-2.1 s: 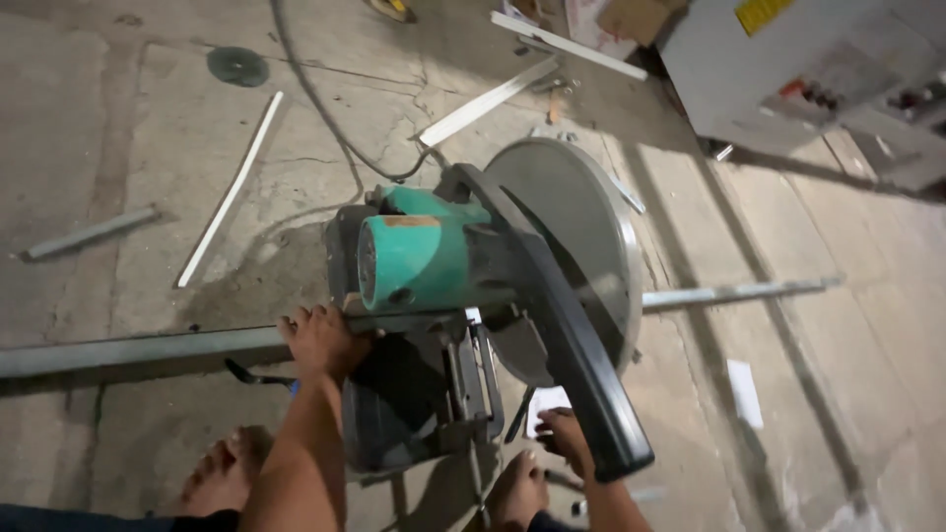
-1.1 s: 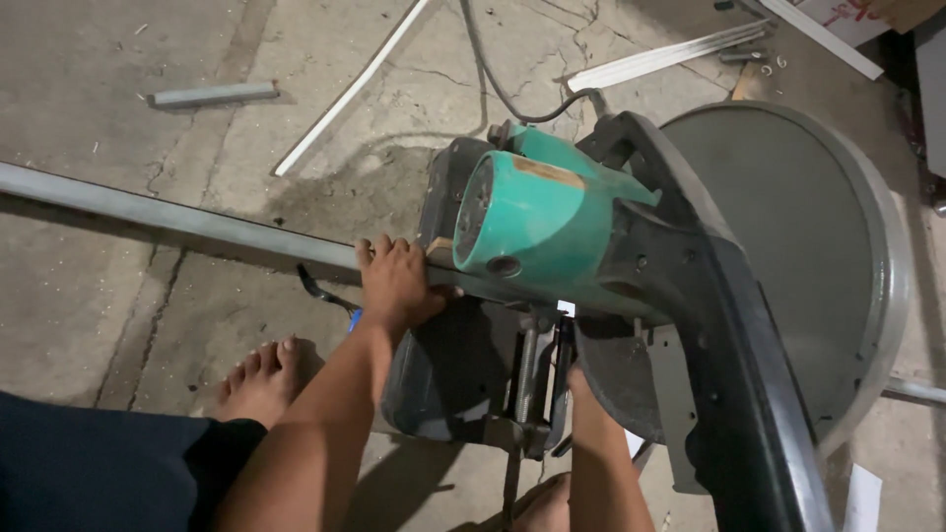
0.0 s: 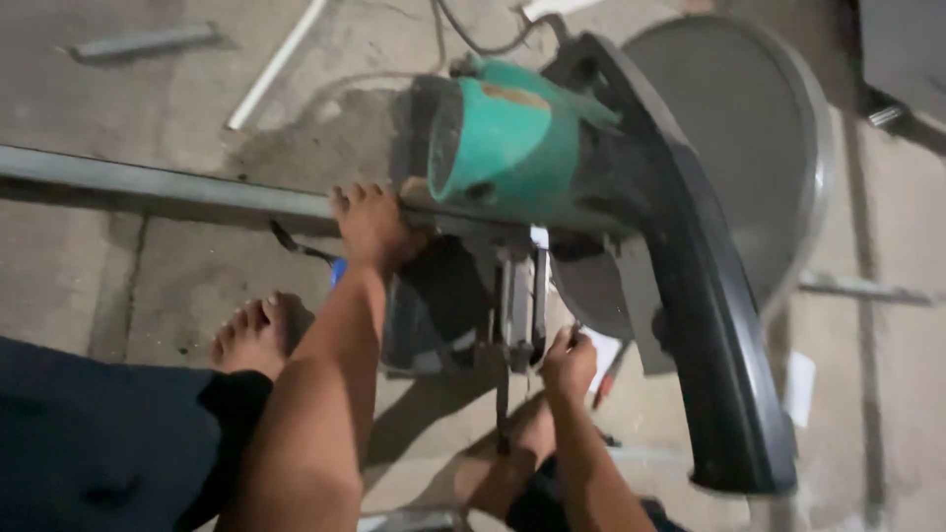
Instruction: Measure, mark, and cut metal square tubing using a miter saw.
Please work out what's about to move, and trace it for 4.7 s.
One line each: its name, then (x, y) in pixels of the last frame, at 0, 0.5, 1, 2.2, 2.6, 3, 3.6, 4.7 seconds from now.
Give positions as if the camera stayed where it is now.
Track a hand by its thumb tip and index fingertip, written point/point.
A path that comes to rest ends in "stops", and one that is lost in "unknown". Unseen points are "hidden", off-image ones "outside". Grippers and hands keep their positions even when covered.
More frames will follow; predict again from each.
green miter saw head with black handle: (621, 185) (621, 185) (621, 185) (621, 185) (608, 230) (604, 229) (655, 164) (629, 231)
left hand: (428, 230)/(387, 195) (443, 235)/(391, 199) (443, 237)/(398, 193) (438, 251)/(403, 216) (444, 249)/(402, 216) (446, 252)/(403, 215) (445, 252)/(404, 211) (454, 252)/(411, 210)
right hand: (561, 325)/(562, 333) (539, 444)/(545, 428) (505, 430)/(544, 407) (755, 335)/(769, 347) (631, 383)/(650, 372) (630, 373)/(645, 370) (819, 220)/(775, 238) (671, 412)/(662, 370)

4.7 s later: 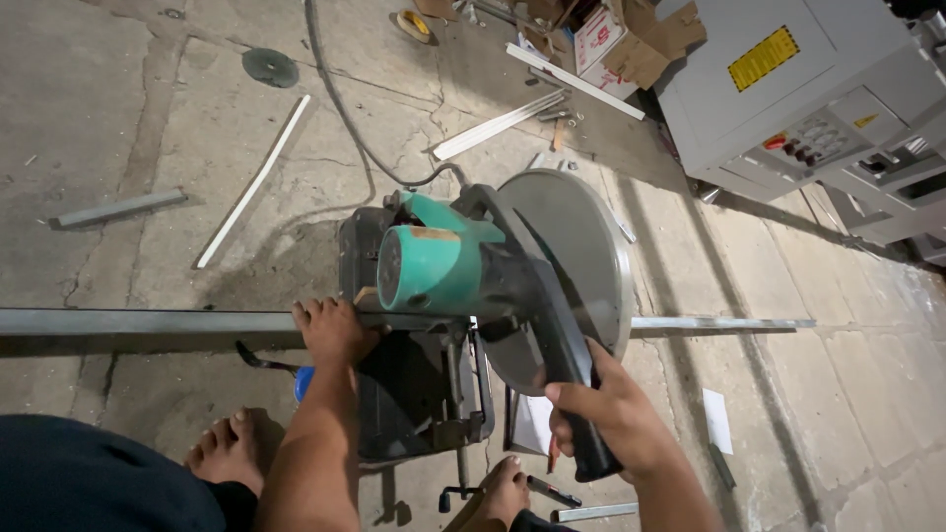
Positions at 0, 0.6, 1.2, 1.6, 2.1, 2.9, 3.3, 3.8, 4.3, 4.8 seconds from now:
green miter saw head with black handle: (510, 281) (501, 281) (501, 276) (499, 271) (498, 278) (532, 231) (545, 169) (544, 150) stops
left hand: (385, 332)/(341, 304) (392, 325)/(351, 309) (368, 323)/(345, 303) (372, 315)/(345, 296) (376, 314)/(346, 294) (380, 317)/(358, 297) (382, 320)/(356, 296) (382, 319)/(355, 294) (377, 315)/(350, 290) (378, 311)/(359, 294)
right hand: (552, 390)/(546, 368) (537, 396)/(540, 371) (539, 394)/(541, 352) (537, 390)/(543, 359) (531, 396)/(532, 358) (626, 255)/(624, 242) (637, 88)/(660, 43) (619, 80)/(657, 6) (620, 83)/(665, 3) (645, 67)/(670, 5)

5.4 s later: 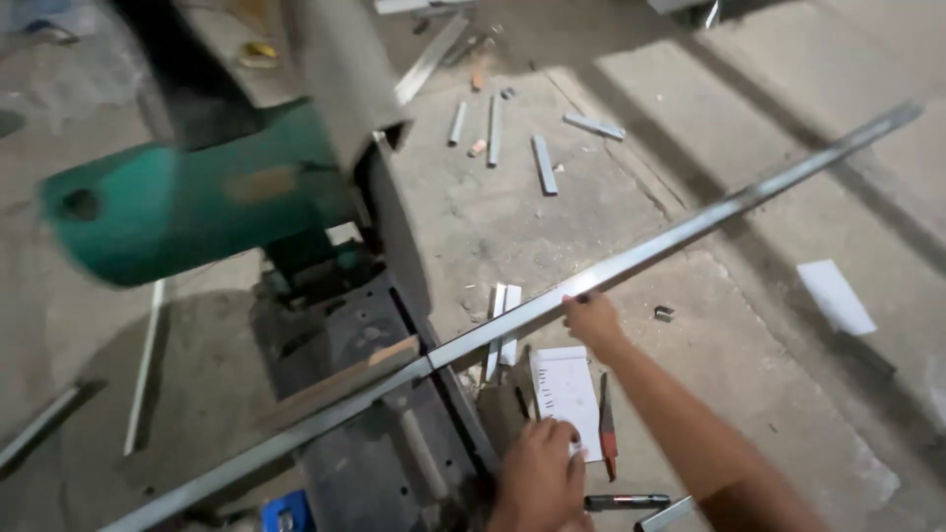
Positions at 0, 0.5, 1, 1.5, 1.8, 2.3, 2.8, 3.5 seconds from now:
metal square tube length: (680, 233) (688, 234) (682, 306) (682, 308) (681, 314) (689, 311) (732, 338) (755, 363)
left hand: (579, 456)/(572, 436) (537, 333)/(511, 337) (602, 374)/(600, 406) (608, 372)/(603, 407) (608, 382)/(594, 413) (639, 405)/(601, 389) (701, 423)/(687, 414) (683, 454)/(653, 448)
right hand: (564, 299)/(567, 303) (569, 321)/(568, 316) (627, 356)/(623, 360) (642, 345)/(634, 353) (645, 352)/(642, 364) (659, 351)/(656, 361) (704, 358)/(729, 363) (712, 432)/(741, 451)

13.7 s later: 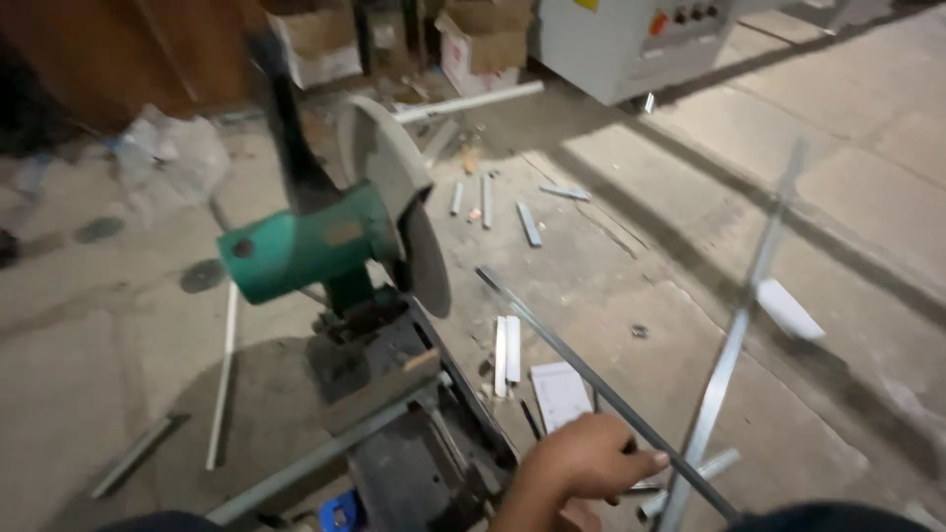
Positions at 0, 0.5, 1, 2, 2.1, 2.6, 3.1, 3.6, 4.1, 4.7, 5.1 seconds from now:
green miter saw head with black handle: (340, 229) (339, 213) (345, 200) (318, 226) stops
metal square tube length: hidden hidden (840, 222) (625, 499) (612, 482) (575, 476) (585, 480) (581, 483) stops
left hand: (650, 452)/(620, 454) (315, 127)/(234, 28) (328, 106)/(257, 37) (527, 410)/(565, 417) (521, 407)/(560, 414) (489, 400)/(527, 406) stops

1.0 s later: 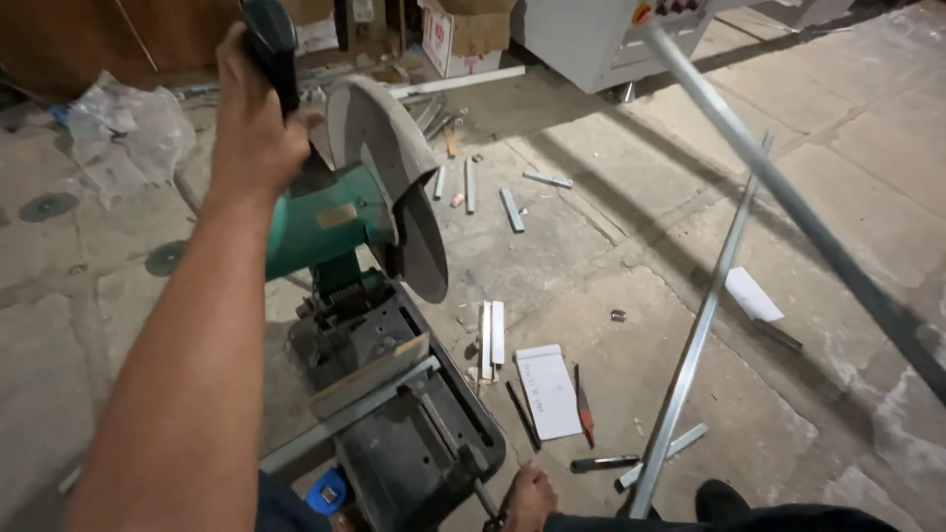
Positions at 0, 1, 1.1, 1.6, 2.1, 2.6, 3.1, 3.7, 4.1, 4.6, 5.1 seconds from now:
green miter saw head with black handle: (340, 207) (317, 241) stops
metal square tube length: (820, 236) (617, 511) (603, 492) (571, 490) (580, 494) (577, 498) stops
left hand: (325, 108)/(251, 32) (522, 421)/(559, 428) (516, 419)/(555, 426) (484, 412)/(521, 418) (495, 406)/(532, 413) (487, 406)/(525, 414) (489, 408)/(527, 417) (492, 408)/(530, 416) (490, 411)/(528, 419) stops

